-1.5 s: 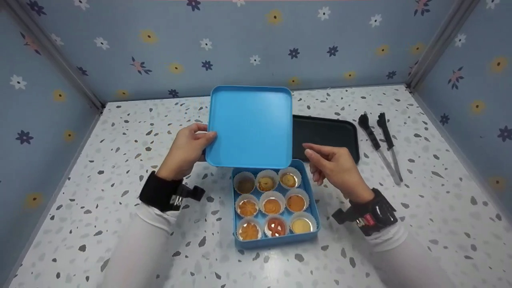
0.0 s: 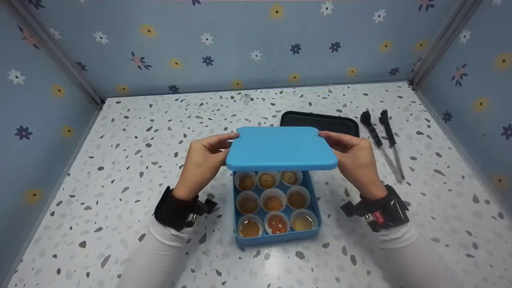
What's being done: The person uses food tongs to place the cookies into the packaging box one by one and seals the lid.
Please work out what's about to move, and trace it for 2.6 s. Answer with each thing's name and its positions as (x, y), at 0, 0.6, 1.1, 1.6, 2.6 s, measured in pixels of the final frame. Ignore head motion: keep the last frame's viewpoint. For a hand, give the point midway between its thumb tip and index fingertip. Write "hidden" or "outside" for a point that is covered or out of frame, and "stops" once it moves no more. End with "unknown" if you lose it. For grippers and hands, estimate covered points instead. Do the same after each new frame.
blue square box lid: (281, 147) (278, 160) (274, 187) (275, 194) (276, 195)
left hand: (231, 138) (231, 143) (230, 171) (232, 178) (234, 179)
right hand: (314, 136) (310, 137) (298, 161) (298, 168) (300, 172)

